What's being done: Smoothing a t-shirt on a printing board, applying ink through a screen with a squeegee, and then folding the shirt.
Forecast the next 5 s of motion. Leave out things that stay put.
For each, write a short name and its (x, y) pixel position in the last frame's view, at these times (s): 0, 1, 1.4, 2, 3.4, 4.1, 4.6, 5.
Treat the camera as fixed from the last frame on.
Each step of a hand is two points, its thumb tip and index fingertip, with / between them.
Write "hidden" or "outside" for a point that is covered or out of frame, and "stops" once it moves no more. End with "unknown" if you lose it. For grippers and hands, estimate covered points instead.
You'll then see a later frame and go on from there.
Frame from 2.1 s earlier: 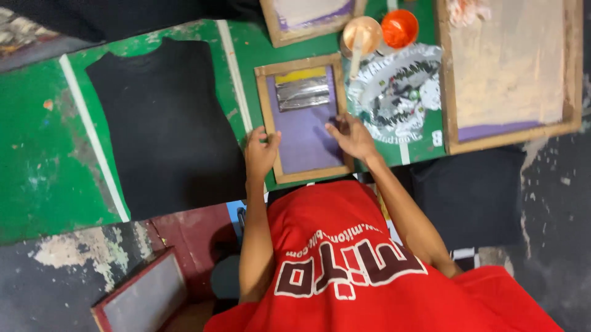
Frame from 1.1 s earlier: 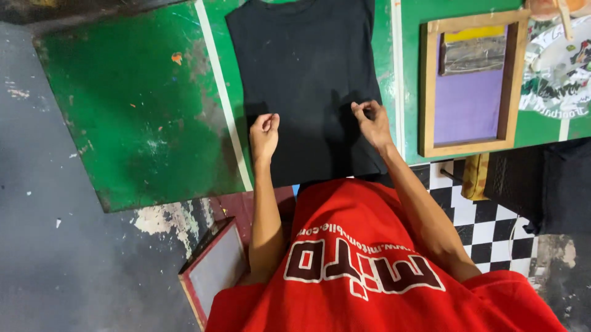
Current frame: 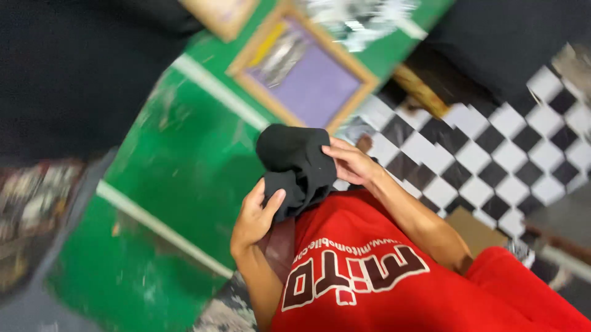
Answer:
plain black t-shirt: (297, 168) (568, 37) (512, 80) (521, 89) hidden hidden hidden hidden
stack of black t-shirts: (513, 41) (513, 41) (517, 60) (524, 88) (547, 35) (410, 122) (374, 139) (299, 177)
black t-shirt with white lettering: hidden hidden hidden hidden (537, 46) (424, 141) (387, 148) (300, 176)
left hand: (281, 194)/(284, 178) outside (491, 82)/(480, 81) (485, 82)/(483, 79) (512, 61)/(503, 72) (402, 142)/(405, 143) (303, 219)/(310, 212) (252, 235)/(258, 225)
right hand: (327, 151)/(313, 139) outside (567, 51)/(582, 47) (556, 29)/(559, 26) outside (491, 140)/(463, 165) (406, 128)/(376, 146) (322, 103)/(291, 124)

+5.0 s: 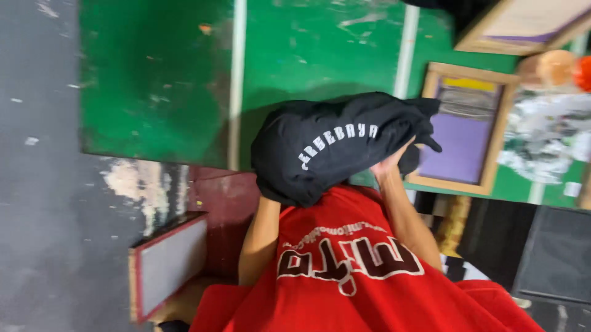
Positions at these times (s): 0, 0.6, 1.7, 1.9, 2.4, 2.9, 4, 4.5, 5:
stack of black t-shirts: (332, 146) (188, 71) (184, 86) stops
black t-shirt with white lettering: (332, 146) (197, 81) (193, 66) (217, 77) (322, 95) (321, 82) (309, 88) (316, 98) (308, 111)
left hand: (257, 143)/(266, 143) (213, 131)/(222, 129) (215, 105)/(218, 107) (251, 132)/(264, 125) (291, 124)/(298, 124) (302, 103)/(306, 84) (284, 36)/(287, 33) (303, 102)/(312, 68) (311, 83)/(308, 76)
right hand: (405, 121)/(366, 110) (229, 82)/(237, 93) (230, 60)/(223, 83) (224, 45)/(213, 55) (329, 115)/(333, 128) (320, 116)/(325, 104) (318, 119)/(336, 133) (323, 120)/(320, 88) (321, 126)/(319, 123)

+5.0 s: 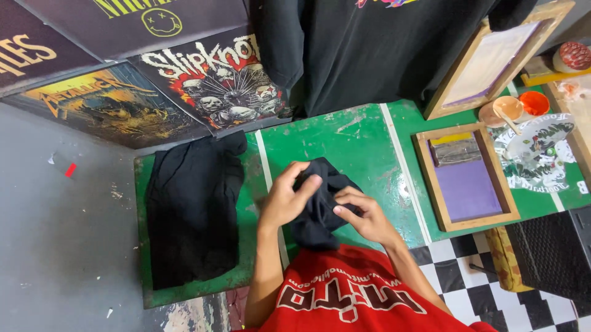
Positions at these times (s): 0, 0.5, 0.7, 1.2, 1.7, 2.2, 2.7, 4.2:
black t-shirt with white lettering: (320, 201) (321, 201) (312, 196) (340, 184) (332, 180) (321, 180) (318, 182) (323, 183)
left hand: (319, 180)/(314, 175) (320, 197)/(306, 206) (302, 163)/(298, 164) (332, 180)/(326, 172) (322, 178)/(314, 175) (288, 165)/(295, 173) (306, 171)/(301, 175) (306, 194)/(307, 194)
right hand: (334, 210)/(331, 209) (337, 205)/(336, 207) (338, 205)/(340, 211) (342, 184)/(344, 142) (335, 191)/(335, 152) (328, 198)/(323, 197) (314, 173)/(310, 155) (340, 181)/(325, 209)

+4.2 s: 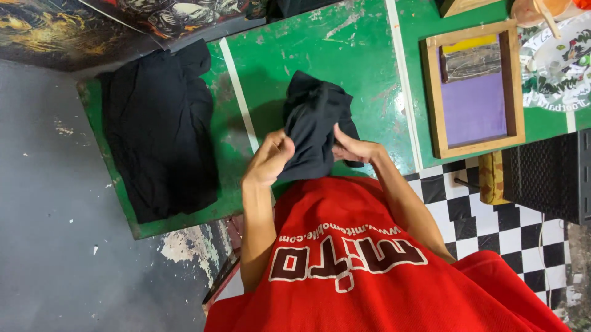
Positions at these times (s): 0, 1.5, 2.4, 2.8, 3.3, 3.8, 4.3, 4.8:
black t-shirt with white lettering: (316, 124) (318, 98) (326, 116) (331, 106) (334, 105) (330, 111) (321, 117) (329, 112)
left hand: (295, 142)/(296, 139) (268, 141)/(263, 132) (269, 136)/(274, 133) (292, 130)/(293, 124) (298, 122)/(291, 136) (276, 125)/(282, 131) (246, 142)/(255, 138) (292, 138)/(291, 124)
right hand: (336, 121)/(318, 150) (337, 105)/(340, 103) (361, 112)/(346, 118) (314, 125)/(325, 108) (303, 135)/(312, 112) (308, 133)/(316, 112) (327, 126)/(333, 120) (330, 143)/(325, 140)

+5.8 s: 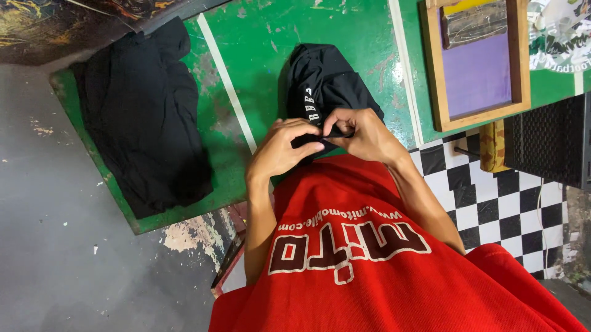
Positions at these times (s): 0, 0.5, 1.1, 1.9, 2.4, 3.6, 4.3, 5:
black t-shirt with white lettering: (328, 100) (333, 99) (324, 103) (332, 99) (322, 101) (342, 98) (320, 97) (328, 96)
left hand: (321, 147)/(320, 135) (316, 136)/(319, 136) (293, 126)/(296, 121) (303, 117)/(301, 98) (282, 131)/(250, 91) (307, 123)/(308, 115) (297, 137)/(294, 106) (301, 127)/(298, 121)
right hand: (330, 143)/(326, 133) (327, 136)/(329, 142) (352, 89)/(345, 83) (313, 107)/(327, 79) (341, 94)/(342, 87) (411, 59)/(401, 70) (335, 111)/(336, 105) (313, 127)/(307, 108)

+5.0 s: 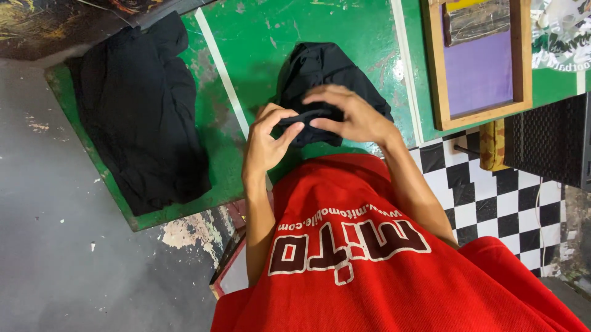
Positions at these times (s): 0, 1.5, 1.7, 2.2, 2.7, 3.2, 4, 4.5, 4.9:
black t-shirt with white lettering: (328, 90) (333, 94) (333, 92) (333, 94) (327, 102) (326, 102) (317, 108) (322, 107) (329, 116)
left hand: (300, 122)/(297, 117) (302, 129)/(301, 123) (303, 131)/(301, 126) (303, 138)/(298, 133) (277, 115)/(271, 117) (284, 126)/(285, 123) (286, 117)/(286, 120) (312, 121)/(307, 112) (312, 125)/(313, 132)
right hand: (312, 122)/(307, 103) (307, 132)/(304, 118) (308, 127)/(306, 120) (319, 136)/(316, 128) (320, 129)/(320, 129) (320, 134)/(322, 136) (329, 125)/(328, 126) (321, 130)/(324, 133) (320, 147)/(319, 146)

